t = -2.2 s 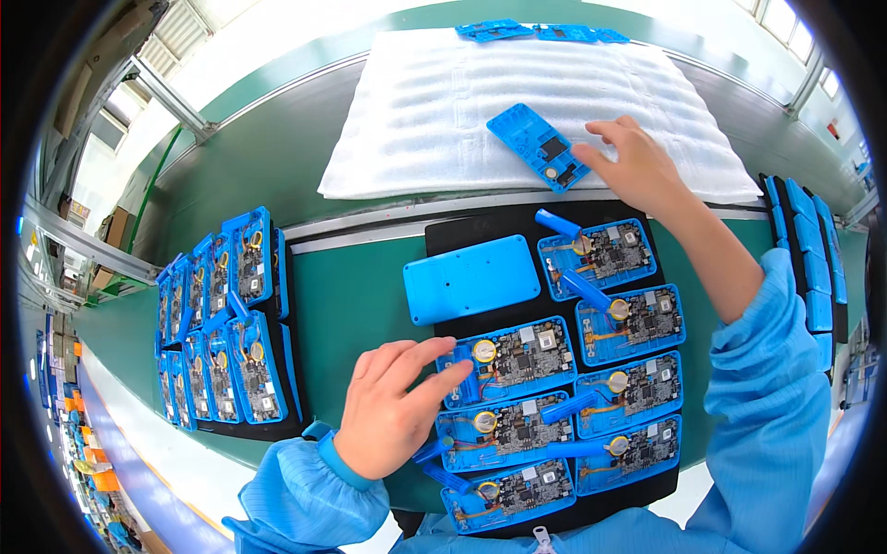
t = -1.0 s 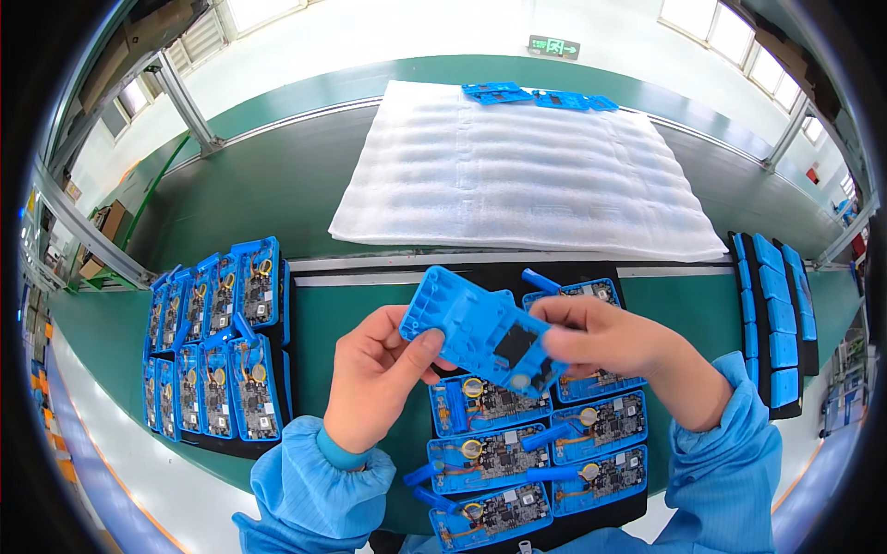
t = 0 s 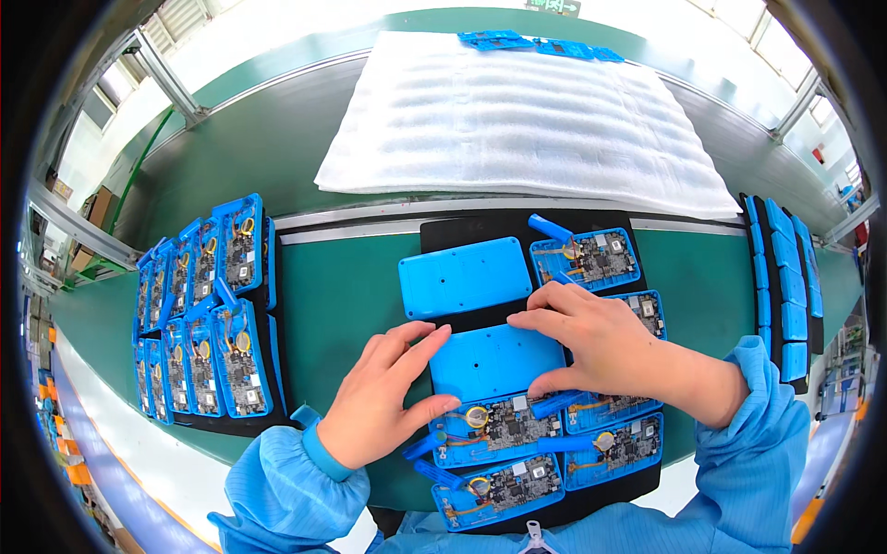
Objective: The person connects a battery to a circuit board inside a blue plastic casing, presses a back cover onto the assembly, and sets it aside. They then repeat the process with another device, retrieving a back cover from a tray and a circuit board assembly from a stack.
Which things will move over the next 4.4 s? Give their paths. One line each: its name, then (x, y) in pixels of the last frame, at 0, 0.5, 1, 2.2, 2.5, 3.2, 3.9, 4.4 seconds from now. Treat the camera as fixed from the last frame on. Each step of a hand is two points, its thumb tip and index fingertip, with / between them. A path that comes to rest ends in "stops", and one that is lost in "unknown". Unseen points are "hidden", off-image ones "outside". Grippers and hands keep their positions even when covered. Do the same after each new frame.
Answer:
blue plastic back cover: (495, 361) (491, 354) (497, 356) (491, 370) (490, 362) (488, 354) (477, 354) (497, 345)
left hand: (451, 408)/(447, 331) (448, 393)/(446, 315) (447, 393)/(454, 320) (452, 396)/(461, 345) (476, 392)/(507, 365) (499, 368)/(496, 338) (498, 371)/(493, 341) (503, 367)/(488, 340)
right hand: (534, 389)/(513, 319) (534, 377)/(518, 311) (531, 378)/(527, 307) (538, 382)/(532, 349) (542, 328)/(532, 352) (529, 367)/(518, 345) (498, 361)/(497, 349) (538, 348)/(539, 334)

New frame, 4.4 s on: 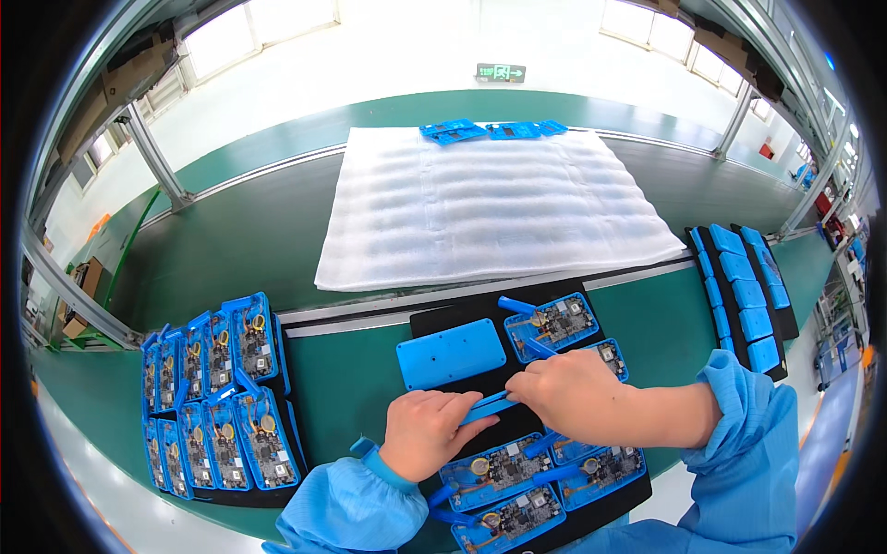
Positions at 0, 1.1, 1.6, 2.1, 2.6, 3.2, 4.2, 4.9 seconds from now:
white foam sheet: (492, 205) (496, 207) (504, 194) (503, 237) (491, 235) (491, 235) (491, 235) (512, 236)
blue plastic back cover: (513, 130) (513, 130) (513, 130) (513, 130) (524, 151) (519, 291) (568, 368) (629, 288)
left hand: (493, 421)/(477, 402) (497, 435)/(499, 400) (497, 432)/(497, 399) (495, 434)/(495, 398) (493, 454)/(500, 409) (459, 405)/(427, 354) (430, 471)/(421, 455) (384, 350)/(365, 321)
right hand: (519, 402)/(518, 391) (517, 278)/(516, 252) (545, 259)/(530, 230) (525, 233)/(546, 248) (535, 152)/(559, 158) (539, 282)/(529, 263) (568, 418)/(549, 347) (633, 284)/(623, 289)

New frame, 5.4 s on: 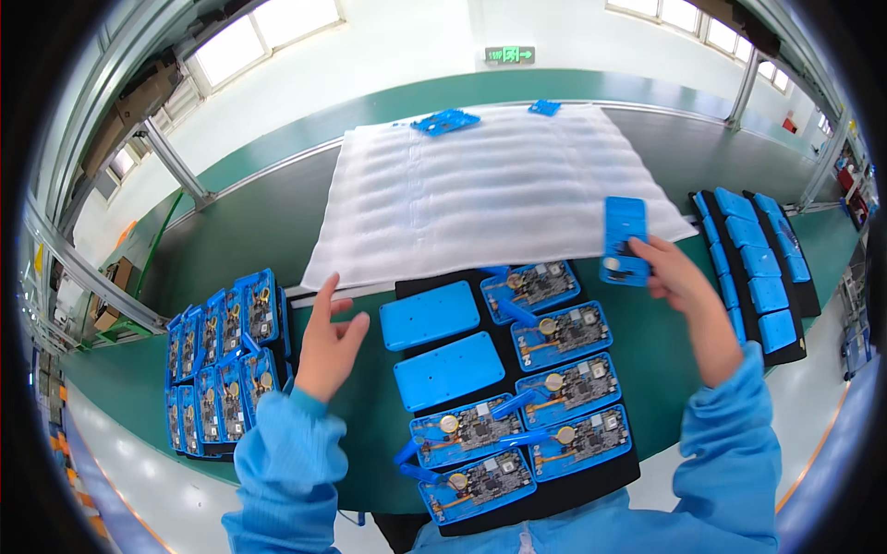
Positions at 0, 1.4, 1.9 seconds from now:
blue plastic back cover: (625, 241) (646, 320) (646, 320)
left hand: (361, 319)/(335, 278) (442, 461)/(440, 449) (447, 449)/(446, 442)
right hand: (631, 240)/(624, 249) (492, 440)/(482, 432) (488, 445)/(476, 434)

